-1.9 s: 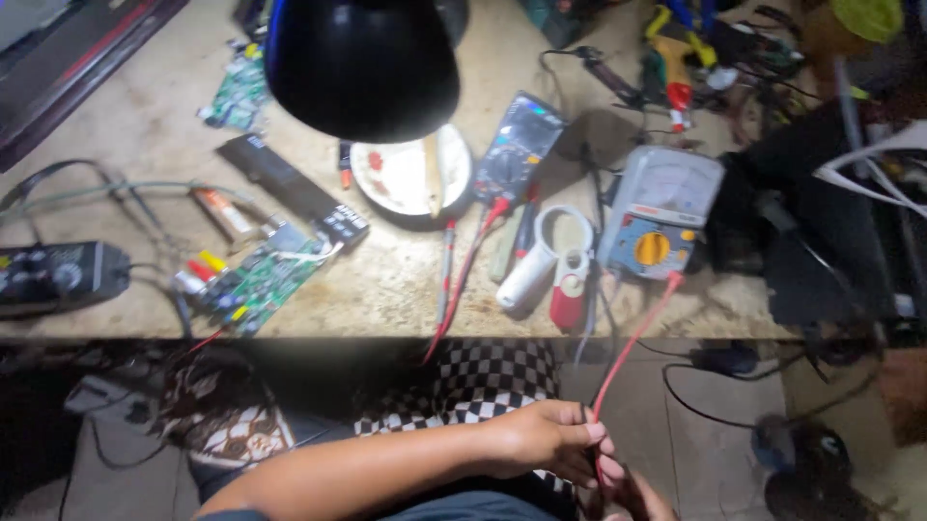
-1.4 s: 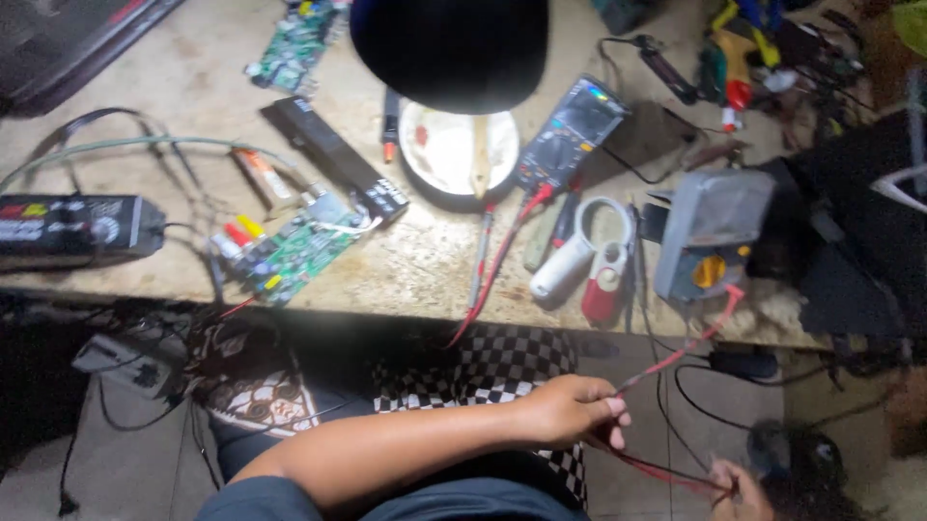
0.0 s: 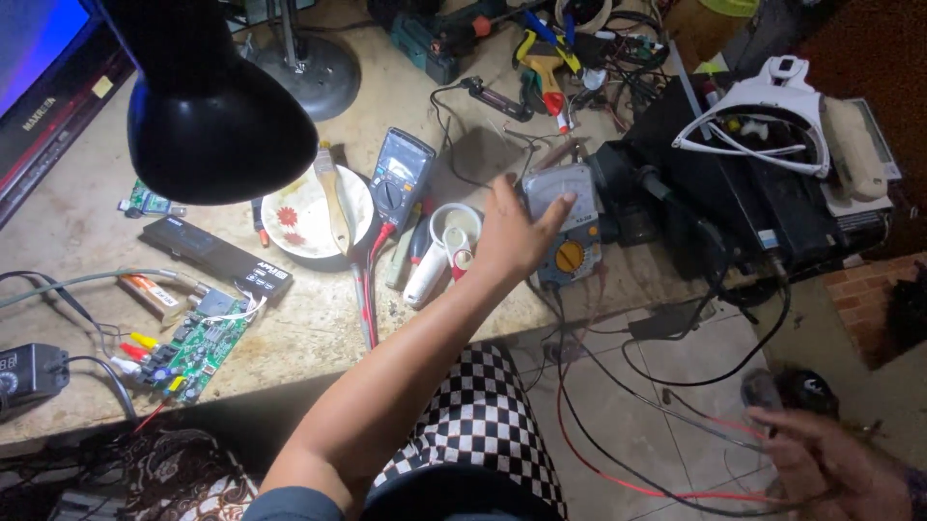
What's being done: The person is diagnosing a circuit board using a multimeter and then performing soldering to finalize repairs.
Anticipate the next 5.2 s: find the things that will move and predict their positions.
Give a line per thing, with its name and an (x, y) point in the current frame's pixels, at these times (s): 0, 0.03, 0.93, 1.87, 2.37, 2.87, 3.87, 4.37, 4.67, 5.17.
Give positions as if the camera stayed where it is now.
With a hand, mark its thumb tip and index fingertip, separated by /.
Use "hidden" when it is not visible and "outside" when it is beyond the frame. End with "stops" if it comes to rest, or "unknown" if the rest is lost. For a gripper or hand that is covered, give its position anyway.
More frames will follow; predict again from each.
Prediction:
grey analog multimeter with yellow dial: (565, 224) (565, 224) hidden (404, 315) (355, 359) (308, 422) (320, 420) (353, 401) (391, 371) (429, 359)
red test lead with grey probe: (713, 418) (710, 421) (750, 459) (498, 411) stops
black test lead with grey probe: (710, 430) (710, 431) (555, 312) hidden hidden hidden hidden hidden hidden hidden
flat black rectangular case: (555, 225) (555, 225) (555, 225) (531, 221) (606, 240) (884, 199) hidden hidden hidden hidden
white handheld magnifying glass: (439, 253) (439, 253) (439, 253) (439, 253) (439, 253) (439, 253) (479, 135) (503, 66) stops
small red and white loupe: (461, 255) (461, 255) (461, 255) (461, 255) (461, 255) (461, 255) (461, 255) (461, 255) (461, 255) (544, 118)
long screwdriver with red and black handle: (419, 239) (419, 239) (419, 239) (419, 239) (419, 239) (419, 239) (443, 128) (452, 99) stops
small steel ruler: hidden hidden (553, 261) (553, 261) (553, 261) (553, 261) (553, 261) (511, 236) (486, 222) hidden
right hand: (756, 415)/(760, 433) (759, 429)/(752, 430) (801, 498)/(789, 511) (571, 240)/(569, 220) (633, 277)/(666, 251) (838, 191)/(885, 182) (472, 199)/(458, 192) (500, 225)/(517, 188) (470, 277)/(486, 223) (468, 176)/(492, 136)

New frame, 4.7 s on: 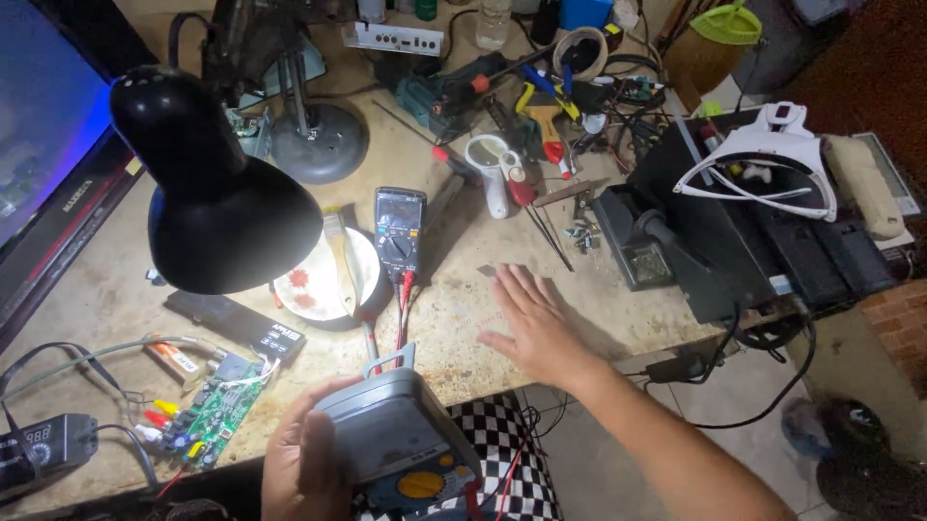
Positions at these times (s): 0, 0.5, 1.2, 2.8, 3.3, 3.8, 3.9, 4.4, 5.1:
grey analog multimeter with yellow dial: (395, 441) (435, 425) (461, 374) (503, 232) (519, 220) (508, 232) stops
red test lead with grey probe: (513, 463) (513, 463) hidden hidden hidden outside outside outside (323, 449)
white handheld magnifying glass: (491, 171) (491, 171) (487, 130) (494, 143) stops
small red and white loupe: (517, 179) (543, 176) hidden (554, 184) (554, 184) hidden hidden hidden hidden
left hand: (314, 419)/(368, 389) (376, 383)/(409, 369) (423, 332)/(438, 330) (498, 163)/(489, 179) (507, 187)/(461, 176) outside/(564, 415) outside/(496, 444) outside/(325, 489) outside/(247, 517)
right hand: (478, 330)/(492, 274) (473, 228)/(496, 187) (498, 178)/(503, 163) unknown

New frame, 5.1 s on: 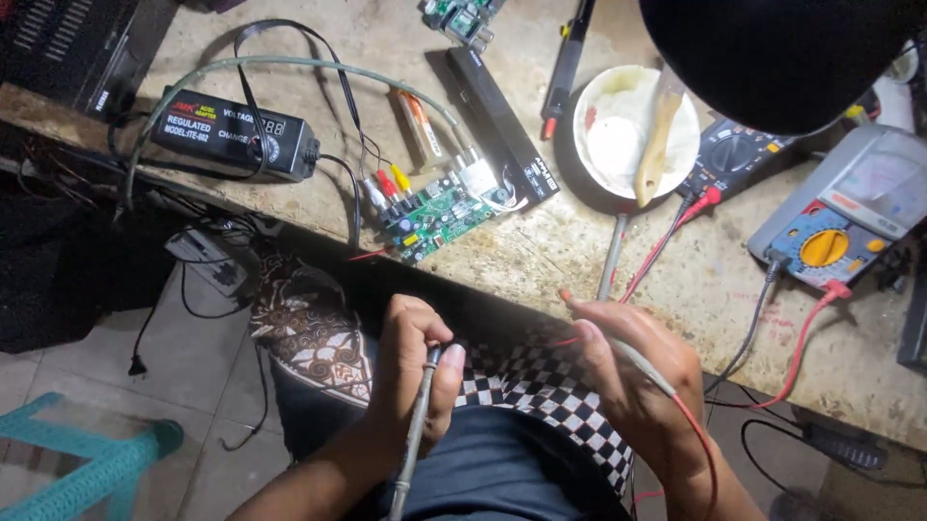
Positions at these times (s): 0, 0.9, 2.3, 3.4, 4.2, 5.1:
red test lead with grey probe: (634, 359) (576, 269) (557, 268) stops
black test lead with grey probe: (417, 420) (394, 277) (428, 233) (421, 230) (429, 224) (430, 226)
left hand: (450, 352)/(446, 341) (459, 234)/(443, 206) (469, 217)/(465, 210) stops
right hand: (585, 332)/(573, 311) (520, 243)/(536, 234) (508, 243)/(515, 228) (515, 240)/(522, 230) (509, 243)/(518, 233) (508, 242)/(517, 229)

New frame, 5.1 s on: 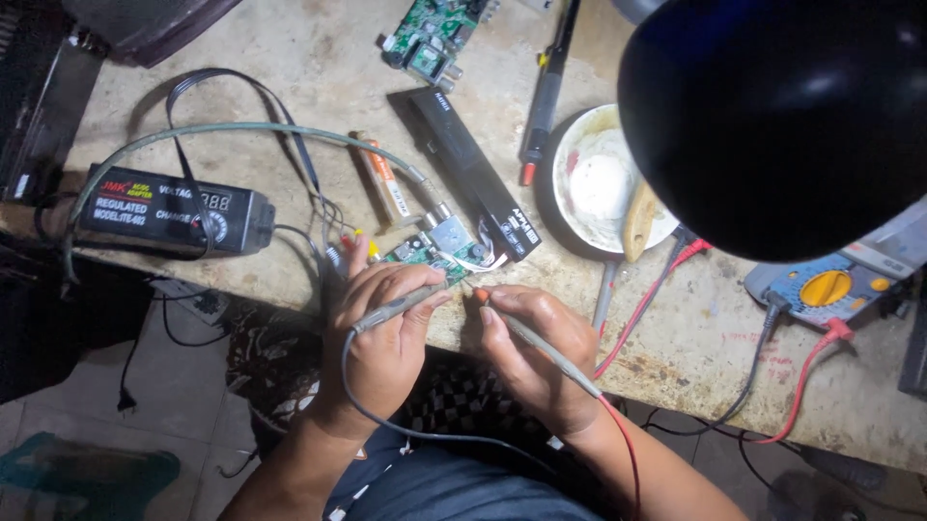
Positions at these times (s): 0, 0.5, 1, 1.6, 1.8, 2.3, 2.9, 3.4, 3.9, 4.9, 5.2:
red test lead with grey probe: (539, 344) (540, 343) (541, 345) (541, 345) (542, 350) (511, 367) stops
black test lead with grey probe: (398, 305) (393, 307) (393, 308) (401, 302) (389, 308) (358, 321) (365, 322) (355, 325) (364, 322) stops
left hand: (443, 290)/(443, 282) (443, 294)/(441, 283) (446, 292)/(443, 282) (443, 292)/(441, 282) (430, 296)/(430, 281) (397, 307)/(403, 295) (400, 307)/(402, 293) (403, 308)/(407, 295) stops
right hand: (485, 313)/(494, 299) (491, 314)/(499, 301) (490, 314)/(497, 302) (485, 315)/(494, 300) (485, 319)/(494, 305) (454, 338)/(464, 323) (448, 331)/(458, 318) stops

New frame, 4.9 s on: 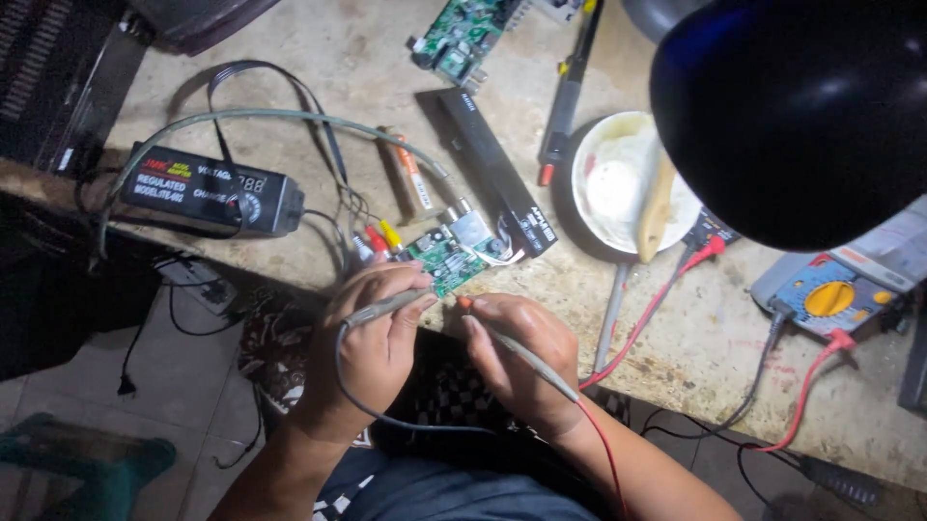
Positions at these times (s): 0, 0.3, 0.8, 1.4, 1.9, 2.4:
red test lead with grey probe: (524, 356) (524, 354) (523, 353) (524, 354) (556, 377) (619, 479)
black test lead with grey probe: (388, 305) (392, 304) (395, 304) (391, 304) (381, 347) (545, 392)
left hand: (427, 295)/(429, 279) (433, 294)/(428, 281) (439, 295)/(428, 282) (436, 295)/(428, 283) (423, 313)/(426, 297) (544, 417)/(540, 382)
right hand: (470, 324)/(477, 309) (466, 321)/(474, 309) (466, 318)/(472, 308) (460, 320)/(470, 306) (492, 342)/(498, 326) (578, 452)/(576, 440)

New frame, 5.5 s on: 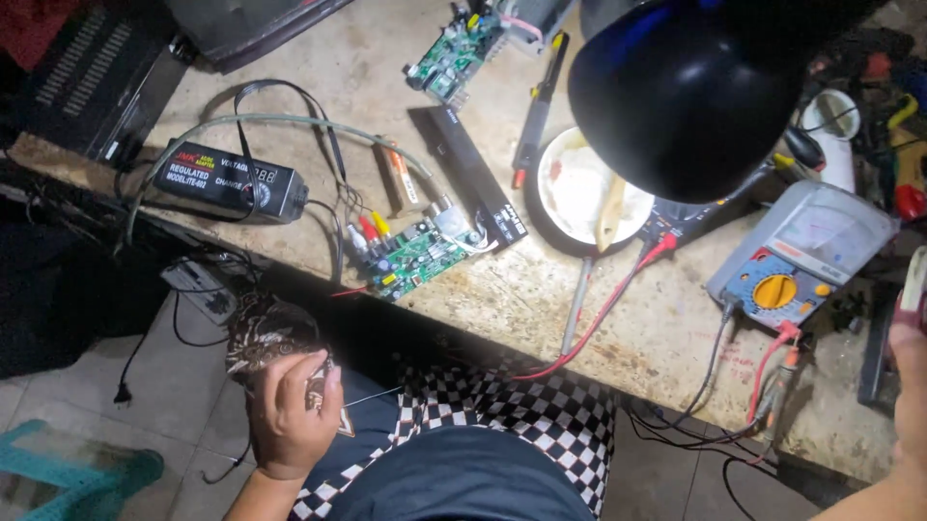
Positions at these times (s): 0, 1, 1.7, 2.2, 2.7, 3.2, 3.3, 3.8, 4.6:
small red and white loupe: (914, 282) (470, 275) (475, 276) (475, 279) (478, 278) stops
left hand: (331, 368)/(322, 355) (400, 300)/(363, 268) (329, 352)/(336, 347) (318, 350)/(326, 348) stops
right hand: (887, 331)/(885, 319) (469, 298)/(488, 258) (468, 295)/(492, 260) (465, 295)/(492, 263) (462, 297)/(496, 265) (460, 300)/(497, 268) stops

